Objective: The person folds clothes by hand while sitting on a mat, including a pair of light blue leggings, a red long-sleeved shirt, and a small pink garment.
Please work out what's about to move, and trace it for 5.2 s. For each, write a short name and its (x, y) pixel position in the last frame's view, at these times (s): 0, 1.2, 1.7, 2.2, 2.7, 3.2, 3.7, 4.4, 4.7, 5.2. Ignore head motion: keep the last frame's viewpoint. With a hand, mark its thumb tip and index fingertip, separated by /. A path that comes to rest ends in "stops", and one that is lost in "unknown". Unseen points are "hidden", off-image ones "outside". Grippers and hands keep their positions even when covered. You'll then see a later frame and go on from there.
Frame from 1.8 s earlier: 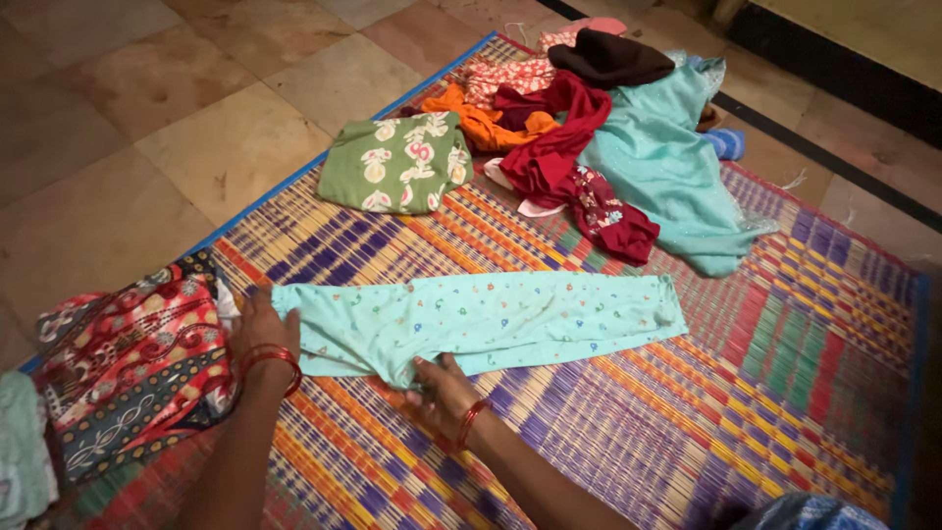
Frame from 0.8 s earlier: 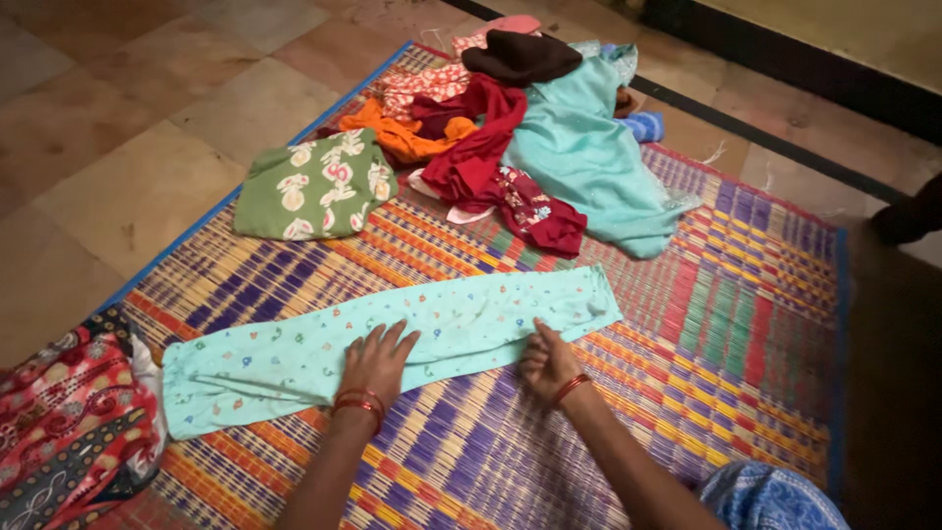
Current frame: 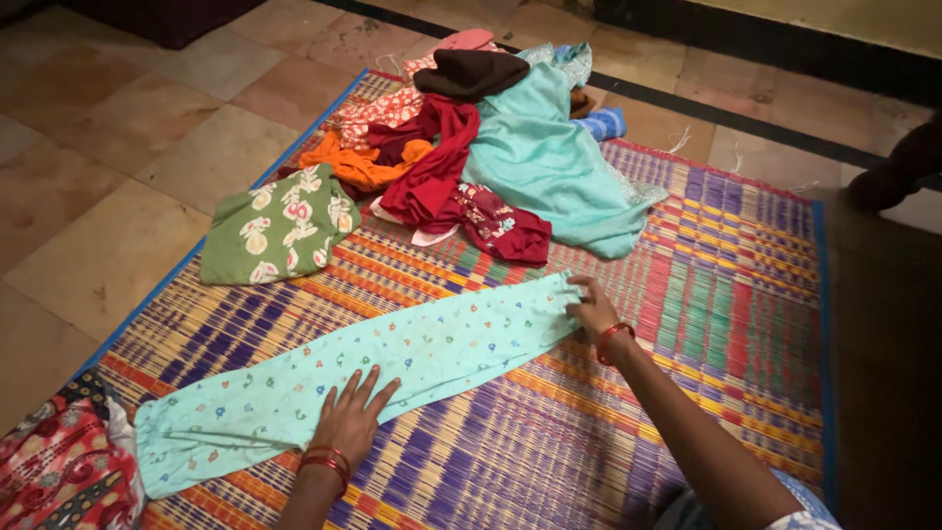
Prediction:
light blue printed leggings: (361, 368) (368, 373) (385, 366) (376, 371) (398, 364) (395, 365) (377, 372) (356, 380) (306, 394) (307, 390)
left hand: (368, 415)/(397, 382) (425, 358)/(414, 324) (377, 335)/(371, 315) (338, 403)/(323, 364) (229, 406)/(219, 375) (240, 416)/(199, 386) (240, 417)/(198, 388) (444, 365)/(446, 351) (366, 368)/(367, 354) (329, 394)/(325, 398)
right hand: (566, 306)/(569, 283) (509, 316)/(541, 288) (460, 318)/(489, 284) (416, 349)/(438, 310) (320, 373)/(346, 329) (325, 369)/(339, 327) (530, 299)/(549, 267) (530, 301)/(543, 288) (411, 340)/(410, 333) (423, 362)/(438, 342)

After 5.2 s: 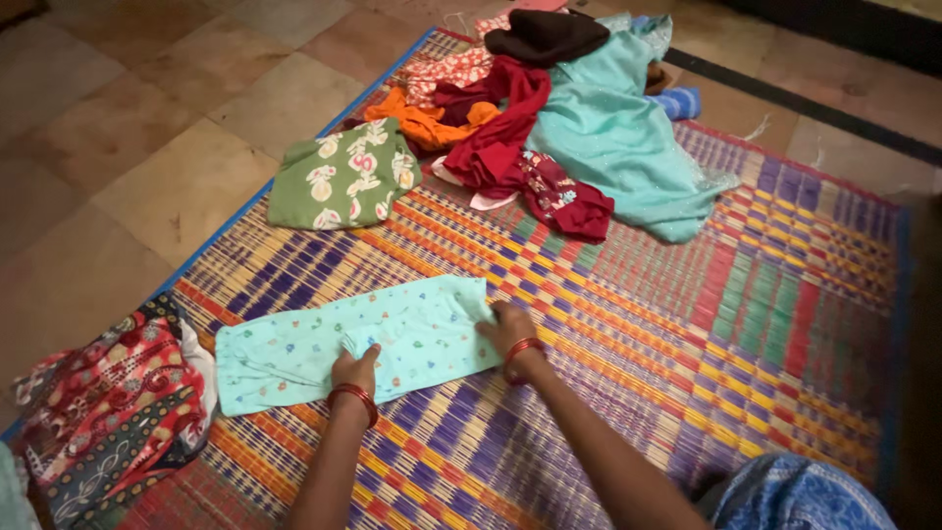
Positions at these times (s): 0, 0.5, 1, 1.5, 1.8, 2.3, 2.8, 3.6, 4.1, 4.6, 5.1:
light blue printed leggings: (361, 336) (464, 322) (443, 339) (438, 334) (444, 328) (450, 331) (434, 340) (425, 332) (445, 320) (441, 329) (437, 328)
left hand: (381, 343)/(374, 346) (499, 314)/(483, 306) (363, 362)/(356, 370) (367, 350)/(340, 320) (413, 351)/(416, 317) (416, 345)/(406, 309) (534, 286)/(522, 279) (498, 309)/(497, 295) (424, 343)/(421, 305) (378, 347)/(348, 317) (404, 338)/(387, 305)
right hand: (474, 322)/(489, 306) (581, 293)/(589, 268) (465, 338)/(464, 306) (435, 347)/(439, 306) (424, 350)/(428, 308) (543, 270)/(551, 241) (539, 319)/(555, 302) (527, 323)/(528, 307) (421, 349)/(427, 313) (514, 292)/(532, 259) (460, 300)/(467, 263)

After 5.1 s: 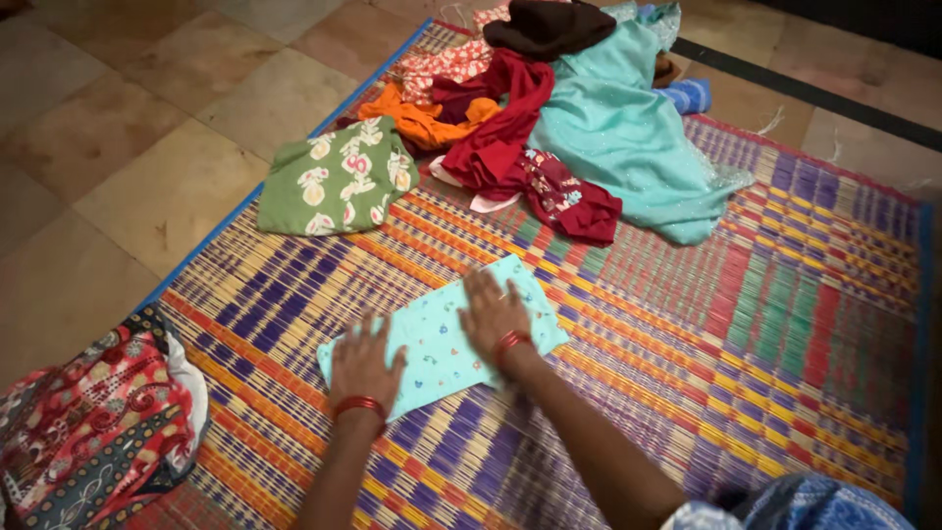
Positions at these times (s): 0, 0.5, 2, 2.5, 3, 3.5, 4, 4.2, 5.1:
light blue printed leggings: (437, 339) (440, 340) (382, 362) (382, 357) (384, 365) (384, 373) (389, 376) (397, 372) (384, 365)
left hand: (402, 349)/(384, 315) (419, 348)/(391, 315) (346, 350)/(314, 328) (419, 350)/(425, 324) (431, 299)/(415, 266) (416, 300)/(405, 296) (416, 300)/(407, 295) (392, 292)/(382, 281) (342, 365)/(313, 343)
right hand: (460, 309)/(468, 269) (465, 317)/(481, 279) (424, 342)/(421, 337) (353, 416)/(337, 357) (388, 467)/(375, 436) (405, 337)/(431, 295) (431, 390)/(457, 402) (448, 361)/(468, 373) (407, 325)/(417, 288)

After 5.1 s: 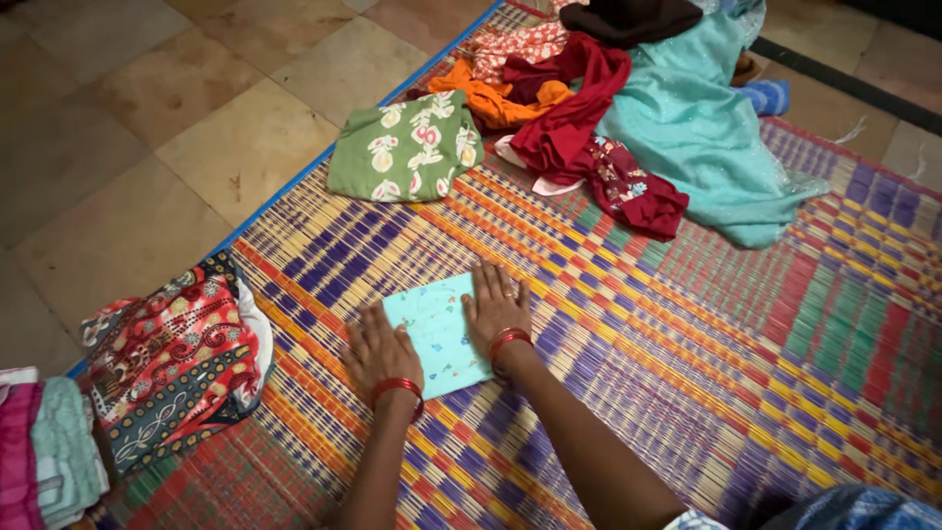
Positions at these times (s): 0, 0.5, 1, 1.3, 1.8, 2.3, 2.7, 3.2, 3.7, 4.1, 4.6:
light blue printed leggings: (439, 333) (444, 329) (450, 338) (441, 326) (446, 338) (442, 346) (430, 296) (431, 335) (426, 341) (427, 345) (440, 371)
left hand: (398, 328)/(372, 304) (458, 319)/(472, 301) (473, 298)/(481, 269) (444, 320)/(441, 293) (426, 332)/(406, 297) (414, 346)/(376, 316) (376, 296)/(418, 278) (391, 342)/(381, 314) (436, 332)/(411, 301) (447, 368)/(422, 330) (443, 405)/(466, 370)
right hand: (466, 296)/(477, 261) (405, 373)/(403, 328) (419, 438)/(404, 416) (447, 333)/(456, 296) (465, 314)/(487, 270) (464, 334)/(486, 316) (449, 329)/(427, 292) (421, 379)/(408, 333) (419, 319)/(411, 281) (420, 310)/(416, 276) (454, 330)/(456, 291)

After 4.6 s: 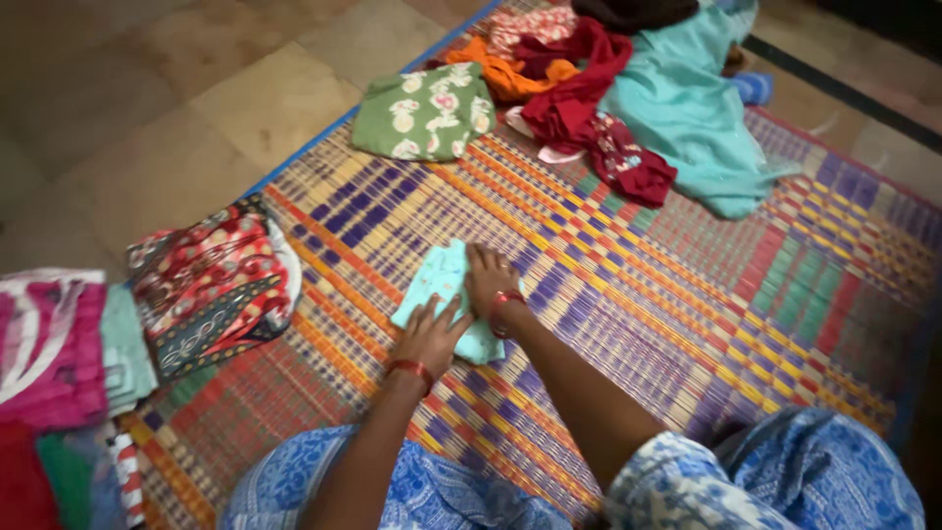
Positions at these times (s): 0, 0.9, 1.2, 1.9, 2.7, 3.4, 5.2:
light blue printed leggings: (453, 302) (149, 438) outside outside outside outside hidden
left hand: (452, 338)/(473, 309) (67, 455)/(22, 420) outside outside outside (408, 278)/(400, 231) (425, 287)/(402, 266)
right hand: (464, 273)/(468, 239) (248, 372)/(229, 377) (31, 490)/(12, 463) (21, 487)/(27, 419) outside (415, 281)/(418, 232) unknown

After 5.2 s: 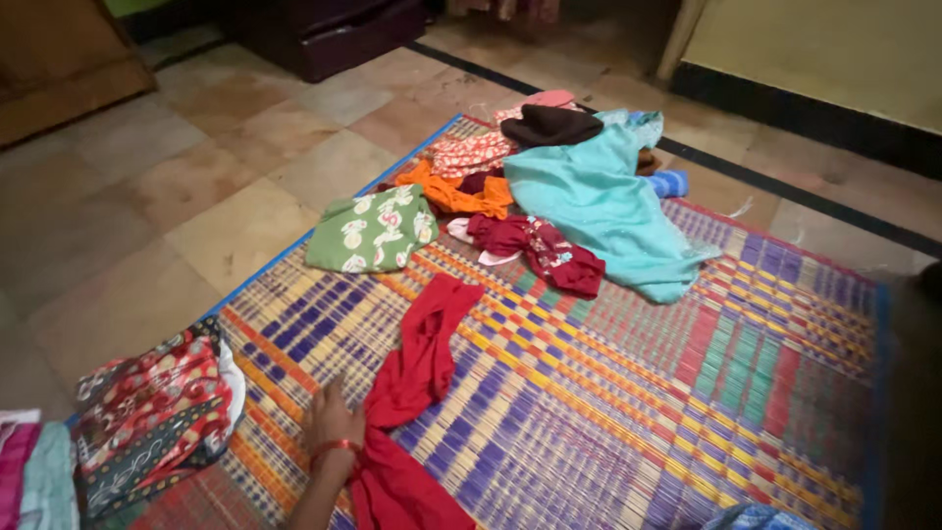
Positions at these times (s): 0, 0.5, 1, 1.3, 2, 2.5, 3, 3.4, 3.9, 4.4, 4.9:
red long-sleeved shirt: hidden (422, 392) (390, 308) (486, 297) (487, 422) (504, 263) (531, 263) (571, 213) (460, 374) (437, 388) (445, 387)
left hand: (368, 396)/(347, 376) (449, 344)/(433, 339) (346, 219)/(366, 217) (491, 279)/(495, 281) (441, 388)/(461, 357) (421, 195)/(425, 175) (424, 194)/(413, 171) (460, 134)/(459, 123) (357, 326)/(363, 315) (408, 380)/(393, 352) (399, 356)/(387, 329)

